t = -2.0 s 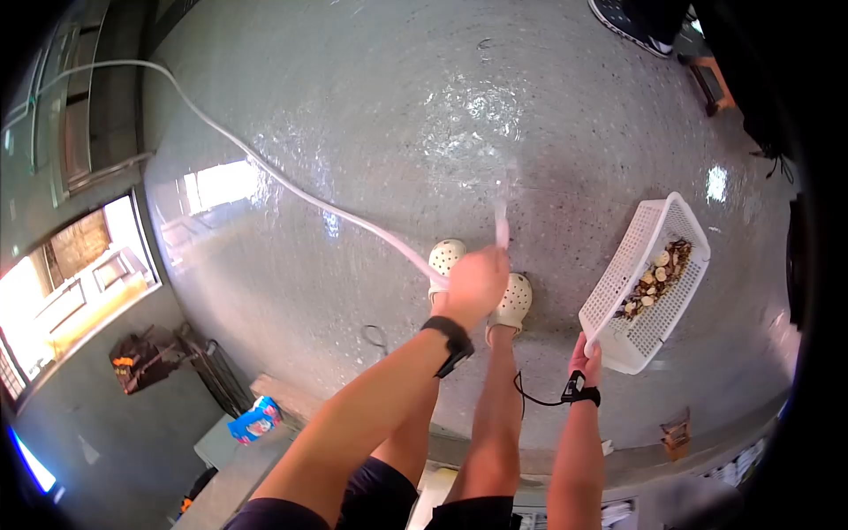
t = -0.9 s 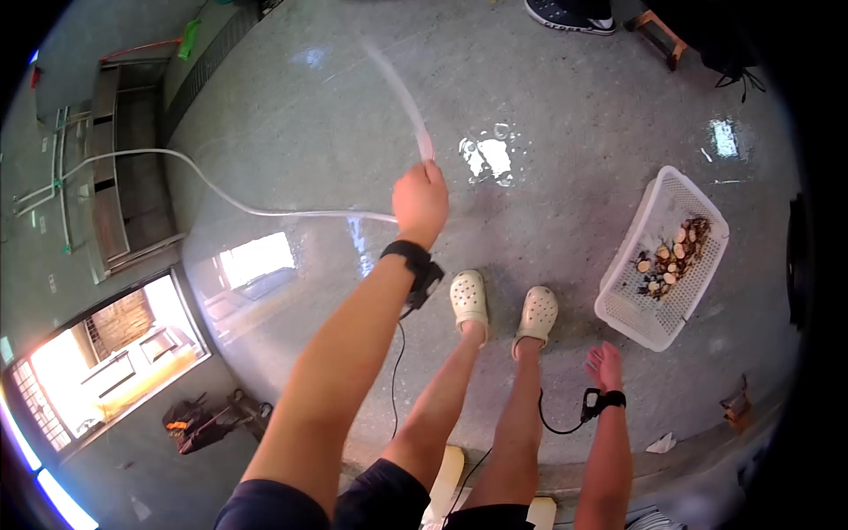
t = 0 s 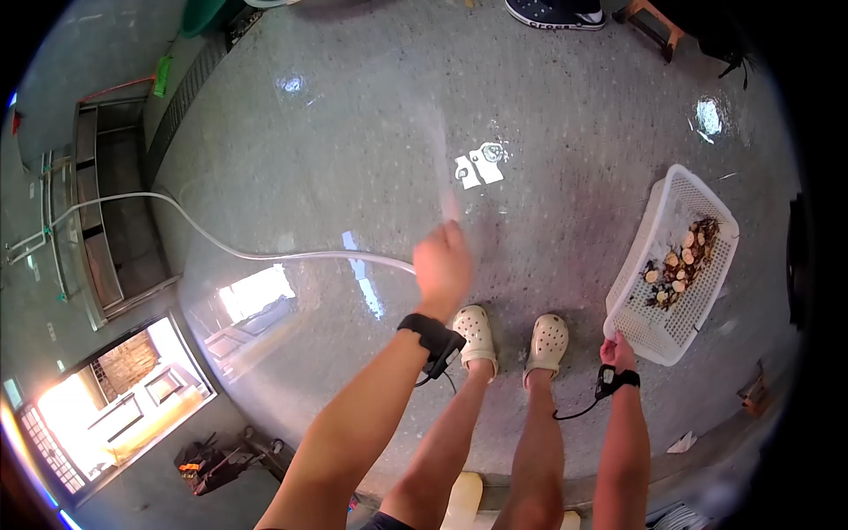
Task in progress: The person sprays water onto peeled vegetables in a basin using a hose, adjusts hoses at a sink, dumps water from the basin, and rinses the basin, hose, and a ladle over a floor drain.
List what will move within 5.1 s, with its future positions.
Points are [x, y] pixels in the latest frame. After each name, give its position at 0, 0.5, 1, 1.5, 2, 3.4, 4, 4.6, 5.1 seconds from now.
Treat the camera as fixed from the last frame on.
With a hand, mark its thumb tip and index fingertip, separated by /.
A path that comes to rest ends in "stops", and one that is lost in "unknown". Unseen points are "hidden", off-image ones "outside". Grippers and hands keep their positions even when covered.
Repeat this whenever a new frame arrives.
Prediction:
translucent water hose: [318, 254] [248, 296] [200, 360] [117, 385] [48, 358] [17, 212] [28, 153] [61, 104] [128, 30]
white plastic basket with vegetable scraps: [673, 265] [664, 273] [653, 252] stops
left hand: [453, 233]/[448, 232] [332, 225]/[340, 228] [289, 361]/[302, 357] [205, 503]/[232, 503] [98, 478]/[116, 481] [13, 199]/[24, 204] [44, 98]/[53, 99] [120, 20]/[128, 25] [128, 44]/[133, 47]
right hand: [618, 330]/[615, 329] [609, 354]/[604, 358] [605, 401]/[611, 385] outside/[576, 527] outside [64, 84]/[81, 87] unknown

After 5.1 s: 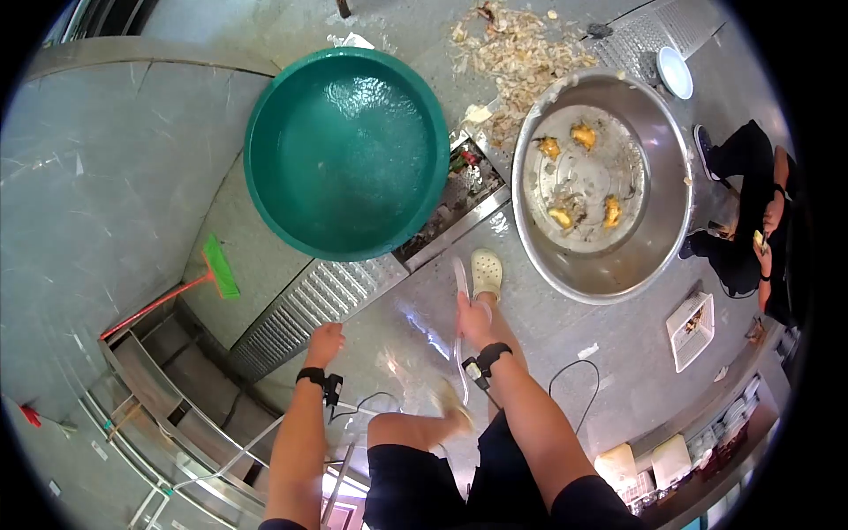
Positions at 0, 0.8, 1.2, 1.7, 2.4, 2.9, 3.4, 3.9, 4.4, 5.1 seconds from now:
translucent water hose: [460, 358] [408, 333] [414, 342] [427, 372] [412, 405] [424, 405] [491, 303] [487, 296] [475, 281] [483, 263]
large green plastic basin: [347, 154] [346, 173] [330, 190] [293, 223] [306, 197] [366, 200] [462, 221] [472, 231] [461, 221] [452, 223]
left hand: [344, 332]/[340, 326] [321, 248]/[330, 247] [295, 273]/[301, 271] [237, 293]/[233, 284] [224, 272]/[215, 263] [286, 287]/[269, 282] [408, 292]/[385, 291] [417, 312]/[393, 311] [401, 309]/[379, 311] [392, 315]/[377, 310]
right hand: [461, 294]/[458, 319] [444, 252]/[445, 271] [443, 260]/[450, 276] [439, 271]/[449, 284] [446, 271]/[452, 282] [447, 277]/[449, 291] [448, 284]/[447, 298] [420, 291]/[424, 304] [399, 293]/[404, 289] [414, 249]/[420, 252]

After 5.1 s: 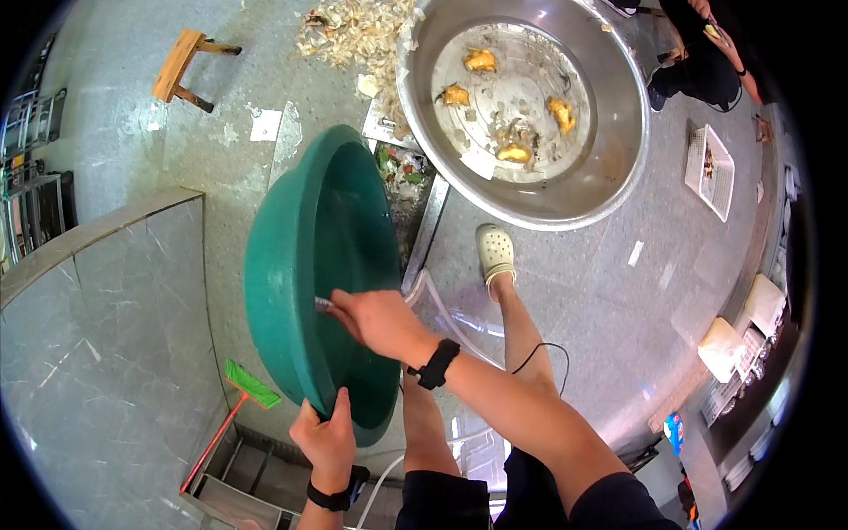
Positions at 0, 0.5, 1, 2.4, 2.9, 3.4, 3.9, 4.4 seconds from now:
translucent water hose: [425, 277] [441, 279] [460, 303] [451, 290] [439, 297] [437, 288] [465, 268] [443, 284]
large green plastic basin: [325, 276] [332, 281] [342, 282] [337, 298] stops
left hand: [346, 395]/[332, 395] [354, 394]/[339, 397] [352, 388]/[333, 394] [317, 400]/[302, 396] [321, 400]/[306, 391] [324, 401]/[306, 394] [326, 398]/[310, 394] [329, 399]/[314, 394]
right hand: [336, 311]/[347, 308] [361, 332]/[369, 328] [390, 380]/[389, 377] [375, 326]/[373, 329] [361, 367]/[356, 364] [349, 351]/[342, 347] [399, 243]/[401, 244] [377, 348]/[376, 347]

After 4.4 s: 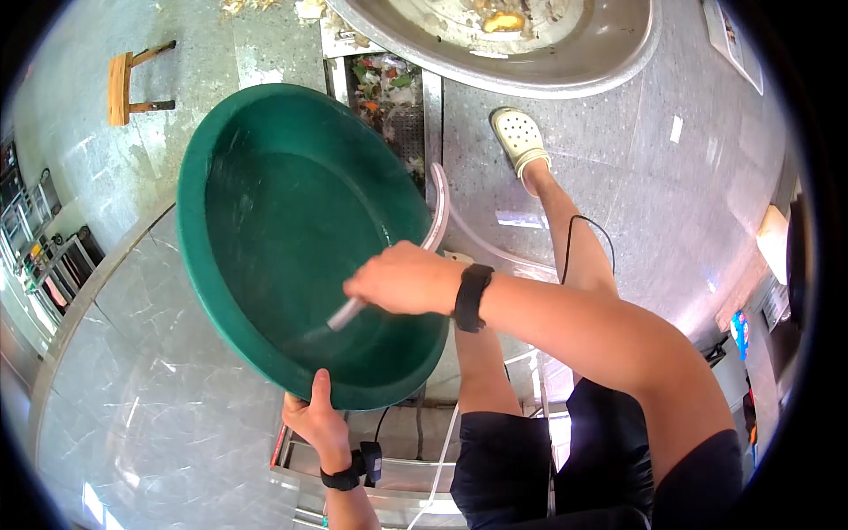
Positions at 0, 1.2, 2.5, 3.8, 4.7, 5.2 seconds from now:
translucent water hose: [440, 192] [446, 195] [438, 205] [413, 197] [426, 188] [474, 181]
large green plastic basin: [310, 246] [309, 231] [300, 246] [301, 255] stops
left hand: [324, 371]/[313, 365] [334, 370]/[322, 366] [330, 374]/[319, 370] [333, 376]/[323, 371] stops
right hand: [374, 294]/[374, 292] [350, 286]/[350, 283] [370, 296]/[368, 294] [320, 209]/[326, 210] [351, 200]/[357, 199] [446, 283]/[447, 280]

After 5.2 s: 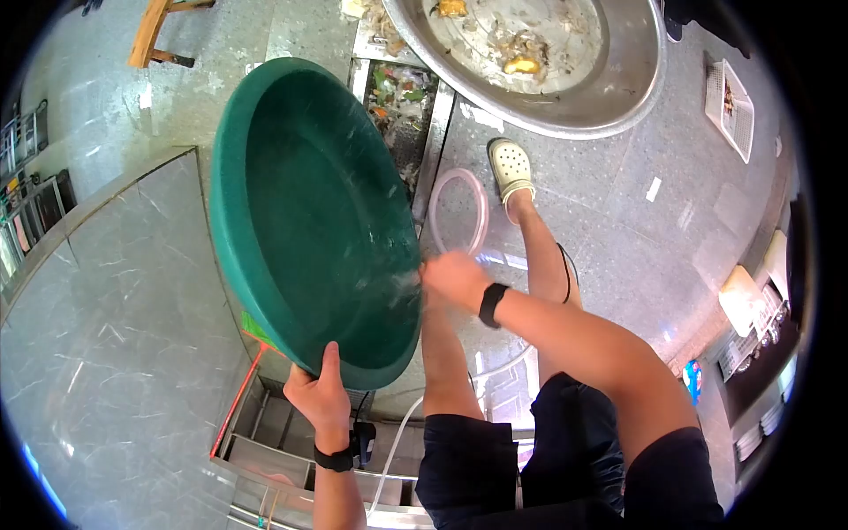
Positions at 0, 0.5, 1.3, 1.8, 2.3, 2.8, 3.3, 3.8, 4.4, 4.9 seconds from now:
translucent water hose: [477, 192] [489, 193] [492, 374] [458, 216] [492, 194] [505, 314] [484, 334] [472, 341] [481, 199] [468, 189]
large green plastic basin: [317, 223] [313, 225] [306, 211] [310, 198] [311, 199] [294, 213] [272, 303] [239, 328] [276, 238] [368, 140]
left hand: [335, 343]/[320, 343] [336, 343]/[324, 345] [333, 334]/[322, 339] [334, 325]/[321, 332] [336, 325]/[323, 332] [322, 335]/[310, 338] [274, 391]/[265, 389] [255, 399]/[255, 397] [329, 330]/[323, 330] [424, 267]/[404, 276]
right hand: [436, 279]/[437, 276] [443, 261]/[444, 264] [413, 167]/[418, 170] [414, 303]/[413, 302] [446, 261]/[448, 259] [454, 243]/[460, 242] [441, 227]/[452, 233] [417, 244]/[434, 249] [446, 249]/[459, 258] [484, 198]/[490, 214]

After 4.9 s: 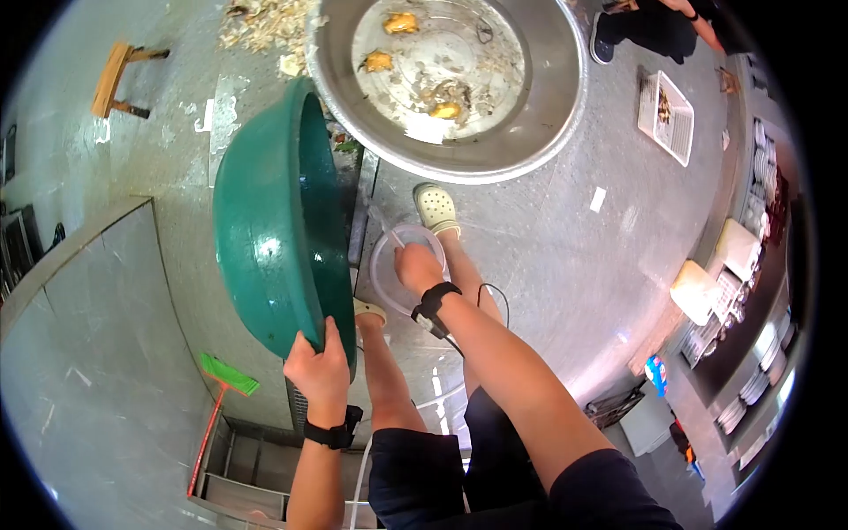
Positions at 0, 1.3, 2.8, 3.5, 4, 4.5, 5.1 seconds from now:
translucent water hose: [384, 242] [382, 322] [338, 315] [337, 317] [340, 305] [353, 296] [340, 308]
large green plastic basin: [286, 225] [248, 296] [208, 371] [221, 368] [224, 359] [228, 355] [218, 357]
left hand: [333, 321]/[322, 328] [277, 384]/[272, 393] [229, 443]/[229, 445] [249, 448]/[251, 450] [246, 446]/[248, 450] [244, 461]/[246, 453] [236, 449]/[234, 445]
right hand: [397, 249]/[406, 262] [390, 227]/[397, 239] [352, 182]/[360, 182] [327, 174]/[335, 172] [323, 159]/[331, 157] [333, 141]/[340, 136] [323, 222]/[332, 222]

